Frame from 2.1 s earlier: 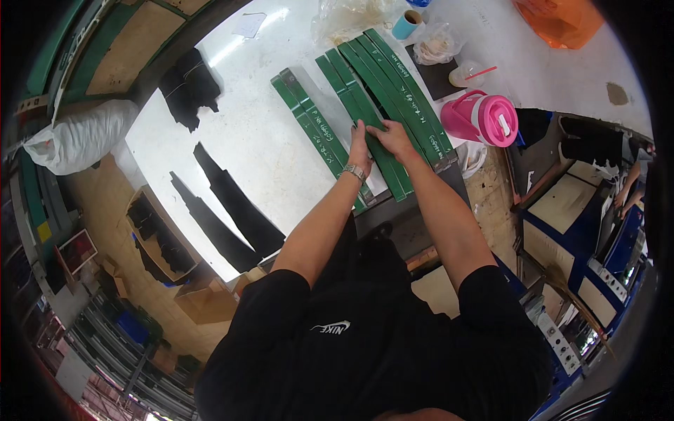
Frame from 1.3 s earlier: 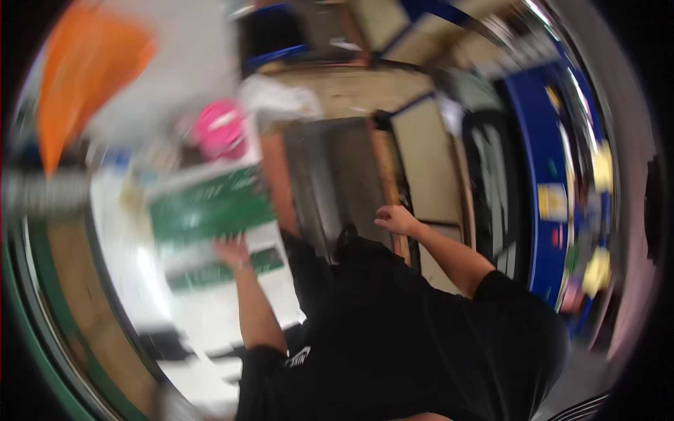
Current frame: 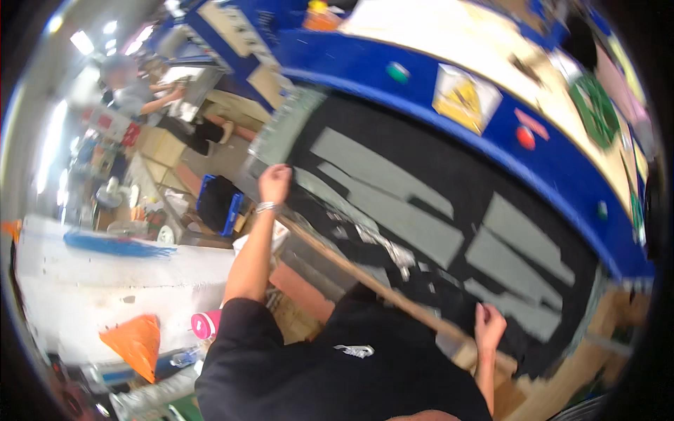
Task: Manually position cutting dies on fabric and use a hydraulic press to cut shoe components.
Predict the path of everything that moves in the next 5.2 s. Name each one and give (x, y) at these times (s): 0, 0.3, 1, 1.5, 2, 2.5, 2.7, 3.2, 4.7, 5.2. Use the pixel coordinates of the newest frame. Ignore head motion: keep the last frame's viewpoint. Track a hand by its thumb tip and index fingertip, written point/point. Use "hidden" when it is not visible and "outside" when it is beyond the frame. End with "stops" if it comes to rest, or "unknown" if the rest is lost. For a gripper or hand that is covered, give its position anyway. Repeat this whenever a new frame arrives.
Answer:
large black fabric sheet: (442, 216) (430, 202) (416, 209) (412, 210) (441, 235) (468, 248) (463, 244) (442, 238) (438, 238) (453, 219)
left hand: (289, 168)/(286, 167) (315, 145)/(299, 142) (302, 152)/(296, 153) (277, 181)/(268, 182) (317, 208)/(314, 198) (397, 262)/(396, 247) (402, 268)/(398, 251) (408, 283)/(400, 266) (380, 277)/(378, 269) (359, 302)/(358, 289)
right hand: (481, 306)/(482, 308) (496, 225)/(502, 232) (489, 232)/(495, 245) (465, 274)/(472, 285) (554, 340)/(560, 355) (537, 374)/(532, 381) (542, 376)/(539, 382) (583, 257)/(585, 267) (553, 354)/(561, 358) (546, 294)/(554, 288)

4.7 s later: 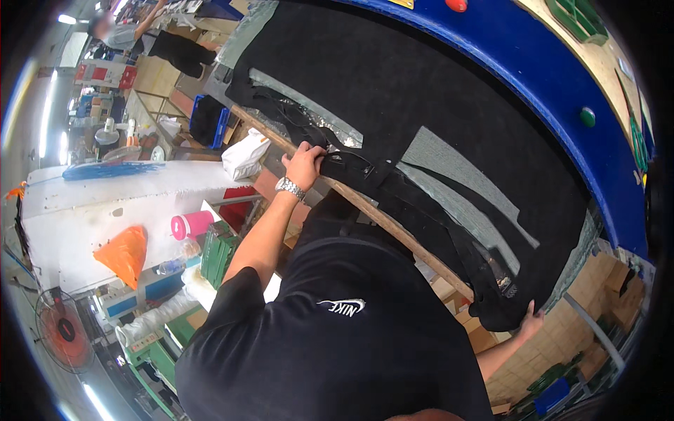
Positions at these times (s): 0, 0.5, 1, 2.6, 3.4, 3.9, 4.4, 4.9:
large black fabric sheet: (405, 137) (433, 120) (400, 136) stops
green shield-shaped cutting die: (577, 18) (577, 18) (577, 18) hidden (366, 83) (342, 58) (330, 60) (334, 63)
left hand: (323, 161)/(321, 153) (299, 185)/(296, 170) (253, 236)/(253, 231) (246, 122)/(244, 121) (250, 76)/(245, 74) (248, 69)/(248, 58) (258, 69)/(260, 59) (305, 73)/(311, 55)
right hand: (531, 300)/(539, 309) (520, 213)/(532, 209) (331, 176)/(333, 165) unknown

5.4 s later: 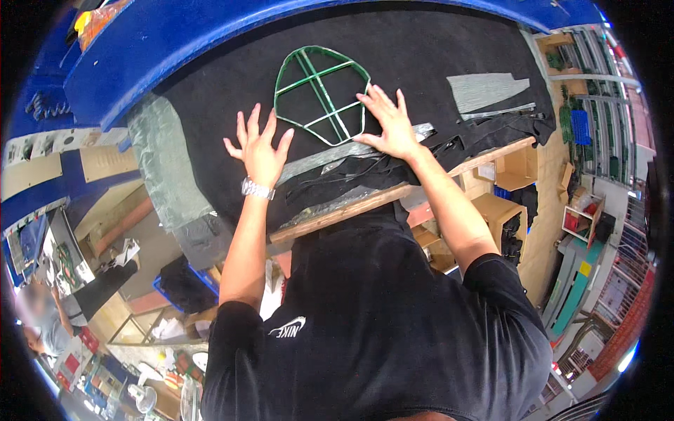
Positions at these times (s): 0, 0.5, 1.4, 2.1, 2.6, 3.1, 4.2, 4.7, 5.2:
green shield-shaped cutting die: hidden outside hidden (410, 87) (401, 85) (397, 87) (364, 30) stops
sliding press tray with wooden edge: (353, 132) (353, 132) (353, 132) (353, 132) (353, 132) (353, 132) (343, 82) (351, 58) (360, 46)
left hand: (290, 133)/(274, 114) (275, 143)/(260, 130) (276, 136)/(260, 125) (281, 131)/(265, 119) (277, 131)/(261, 119) (276, 135)/(260, 125) (350, 126)/(337, 110) (327, 89)/(316, 71) (324, 83)/(311, 68)
right hand: (357, 139)/(359, 96) (429, 49)/(432, 15) unknown

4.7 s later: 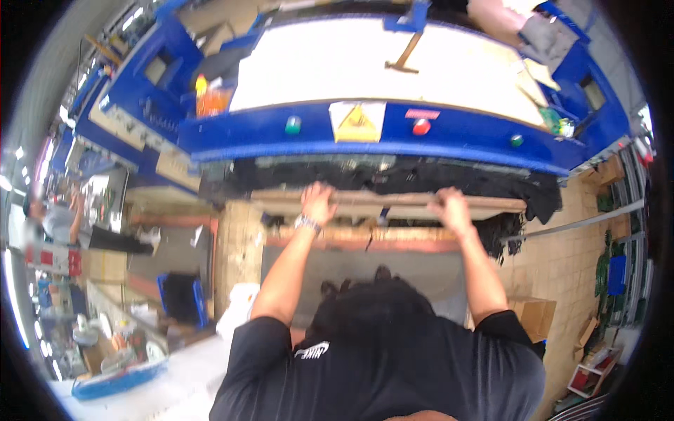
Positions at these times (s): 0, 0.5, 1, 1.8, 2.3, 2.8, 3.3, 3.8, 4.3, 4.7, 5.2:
green shield-shaped cutting die: (317, 209) (317, 209) (317, 209) (317, 209) (317, 209) (320, 205) (398, 187) stops
green shield-shaped cutting die: (378, 167) (378, 167) (378, 167) (424, 208) (463, 221) stops
sliding press tray with wooden edge: (379, 187) (388, 177) (385, 206) (362, 232) stops
black shield-shaped fabric piece: hidden hidden hidden (383, 222) (328, 228) (272, 256) hidden hidden hidden (268, 235) (260, 240)
black shield-shaped fabric piece: hidden hidden hidden (315, 207) (315, 207) (315, 207) (310, 206) (318, 236) (265, 252) (263, 233) (259, 237)
left hand: (338, 207)/(335, 191) (337, 203)/(333, 187) (336, 233)/(332, 224) (363, 235)/(357, 236) (321, 222)/(314, 214) (275, 263)/(285, 261) (317, 227)/(305, 228) (312, 237)/(305, 225) (259, 268)/(234, 254) (266, 254)/(268, 256) (258, 264)/(259, 263)
right hand: (436, 204)/(442, 199) (432, 203)/(437, 194) (418, 227)/(429, 220) (418, 232)/(426, 202) (412, 226)/(420, 201) (325, 243)/(321, 214) (394, 226)/(394, 195) (348, 208)/(338, 214) (279, 213)/(272, 196) (275, 199)/(278, 194) (262, 208)/(265, 198)

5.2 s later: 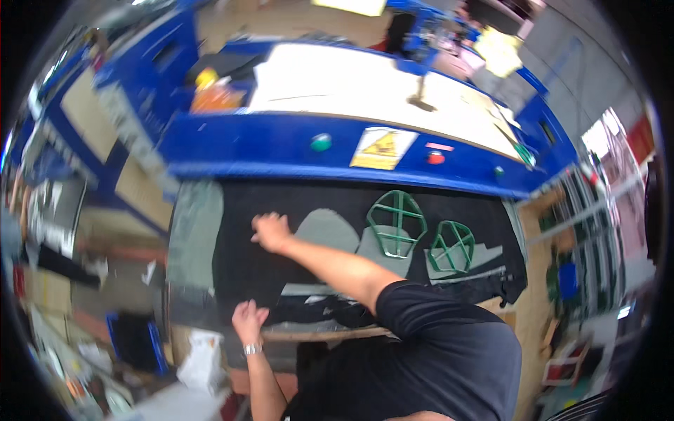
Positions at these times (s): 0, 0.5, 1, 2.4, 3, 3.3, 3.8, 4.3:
green shield-shaped cutting die: (452, 247) (452, 247) (452, 247) (452, 247) (453, 250) (458, 241) (407, 225) (406, 220)
black shield-shaped fabric piece: (256, 274) (259, 280) (352, 357) outside hidden hidden hidden hidden
black shield-shaped fabric piece: (258, 270) (266, 278) (352, 363) outside hidden hidden hidden hidden
left hand: (253, 300)/(252, 300) (247, 321)/(227, 312) (362, 369)/(352, 359) (358, 410)/(353, 406) (369, 336)/(362, 330) (341, 327)/(334, 321) (322, 303)/(321, 297) (332, 297)/(329, 289)
right hand: (257, 238)/(260, 228) (282, 330)/(273, 321) (321, 340)/(318, 335) (421, 295)/(420, 282) (435, 274)/(441, 247) (448, 269)/(451, 242) (404, 266)/(401, 237) (390, 234)/(411, 211)

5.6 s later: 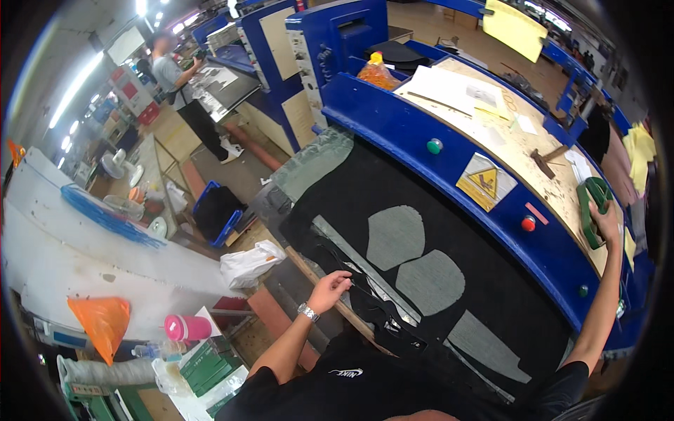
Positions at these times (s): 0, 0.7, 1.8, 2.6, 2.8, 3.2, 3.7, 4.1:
large black fabric sheet: (427, 268) (425, 290) (415, 289) (426, 298) (426, 301) (420, 301) (439, 319) (450, 312)
left hand: (348, 281)/(351, 275) (296, 192)/(287, 185) (297, 191)/(285, 192) (281, 191)/(269, 191) (269, 197)/(258, 196) (323, 234)/(318, 227) (374, 336)/(386, 328) (345, 348)/(355, 334)
right hand: (591, 204)/(602, 205) (554, 298)/(557, 304) (524, 393)/(524, 400) (517, 407)/(516, 412) (509, 416)/(509, 420) outside outside (554, 397)/(561, 396)

